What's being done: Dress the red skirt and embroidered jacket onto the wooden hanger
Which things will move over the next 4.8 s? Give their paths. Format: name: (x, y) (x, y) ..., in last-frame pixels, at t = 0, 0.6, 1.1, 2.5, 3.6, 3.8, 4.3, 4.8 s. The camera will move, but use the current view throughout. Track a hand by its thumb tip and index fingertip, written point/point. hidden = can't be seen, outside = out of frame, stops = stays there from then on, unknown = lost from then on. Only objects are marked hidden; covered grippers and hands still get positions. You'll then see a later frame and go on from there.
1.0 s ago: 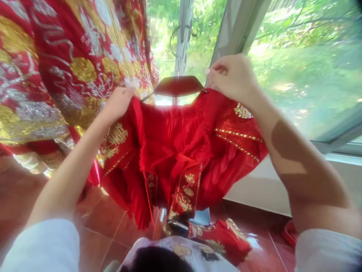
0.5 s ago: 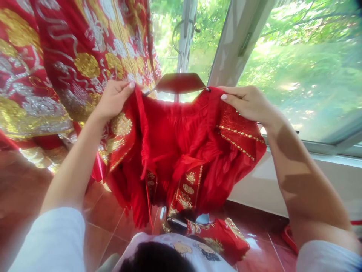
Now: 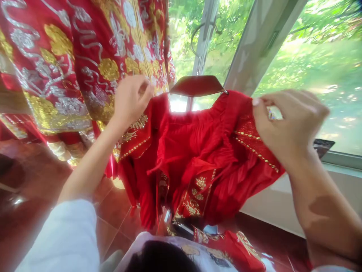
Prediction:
red pleated skirt: (192, 159) (193, 163) (187, 154) (189, 158) (198, 157) (197, 156) (196, 153) (200, 148)
left hand: (156, 93)/(148, 102) (162, 110)/(153, 125) (167, 89)/(151, 104) (150, 172)/(148, 182) (173, 193)/(174, 196) (173, 192)/(174, 193) (174, 180)/(176, 186) (181, 180)/(183, 183)
right hand: (254, 106)/(250, 110) (223, 148)/(246, 163) (219, 103)/(224, 94) (227, 181)/(221, 176) (173, 183)/(174, 194) (172, 176)/(174, 186) (175, 175)/(176, 186) (182, 156)/(177, 167)

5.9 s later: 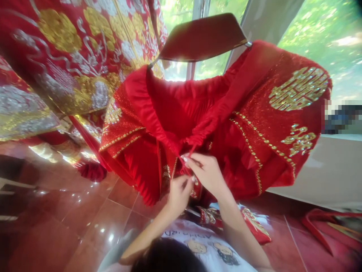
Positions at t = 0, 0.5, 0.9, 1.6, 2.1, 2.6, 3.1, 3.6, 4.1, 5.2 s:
red pleated skirt: (204, 136) (203, 133) (204, 135) (202, 136) (201, 141) (198, 147) (193, 141) (196, 147) (197, 141) (195, 144)
left hand: (192, 176)/(190, 189) (166, 170)/(173, 170) (181, 158)/(176, 161) (119, 171)/(125, 165) (165, 163)/(176, 166) (106, 123)/(101, 145) (178, 138)/(171, 123) (160, 111)/(148, 120) (130, 87)/(125, 102) (197, 116)/(196, 123)
right hand: (185, 159)/(183, 163) (180, 167)/(180, 170) (183, 170)/(178, 175) (177, 175)/(177, 181) (179, 172)/(179, 178) (260, 127)/(263, 125) (207, 118)/(203, 110) (201, 120)/(194, 122) (233, 113)/(232, 113) (208, 109)/(200, 113)

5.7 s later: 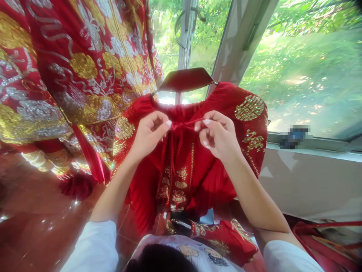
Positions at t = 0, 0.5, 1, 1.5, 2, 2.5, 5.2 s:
red pleated skirt: (187, 151) (189, 153) (186, 152) (185, 148) (179, 145) (186, 157) (186, 157)
red jacket with gold embroidery: (226, 240) (226, 240) (226, 240) (226, 240) (226, 240) (226, 240) (87, 229)
left hand: (170, 122)/(166, 126) (130, 107)/(130, 117) (131, 110)/(130, 120) (128, 87)/(126, 103) (132, 111)/(132, 120) (184, 218)/(184, 214) (52, 211)/(63, 206)
right hand: (201, 122)/(203, 124) (247, 109)/(252, 91) (250, 83)/(242, 89) (230, 82)/(230, 97) (249, 102)/(248, 94) (200, 227)/(196, 215) unknown

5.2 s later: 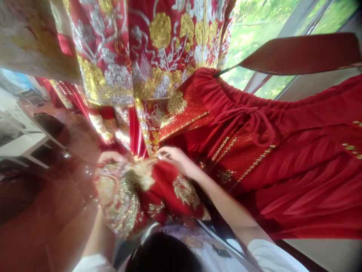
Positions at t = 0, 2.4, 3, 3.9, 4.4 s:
red jacket with gold embroidery: (148, 193) (205, 53) (212, 60) (187, 127) (202, 126)
left hand: (116, 164)/(121, 163) (182, 67)/(183, 79) (208, 46)/(200, 65) (248, 63)/(242, 83) (235, 60)/(229, 68)

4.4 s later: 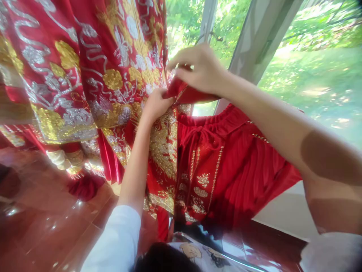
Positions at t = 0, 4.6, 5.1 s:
red jacket with gold embroidery: (163, 147) (183, 141) (202, 150)
left hand: (174, 98)/(172, 103) (241, 151)/(237, 151) (198, 82)/(170, 97)

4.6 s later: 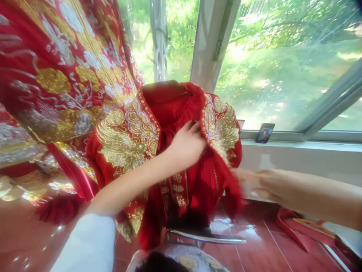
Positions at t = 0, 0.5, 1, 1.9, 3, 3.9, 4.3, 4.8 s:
red jacket with gold embroidery: (153, 144) (171, 150) (168, 153) (161, 141) (169, 146) (169, 143) (172, 141) (171, 147)
left hand: (204, 145)/(201, 145) (150, 83)/(126, 100) (124, 116)/(116, 109) (176, 163)/(165, 177) (111, 121)/(102, 120) (168, 195)/(171, 197) (151, 204)/(152, 212) (153, 209)/(153, 210)

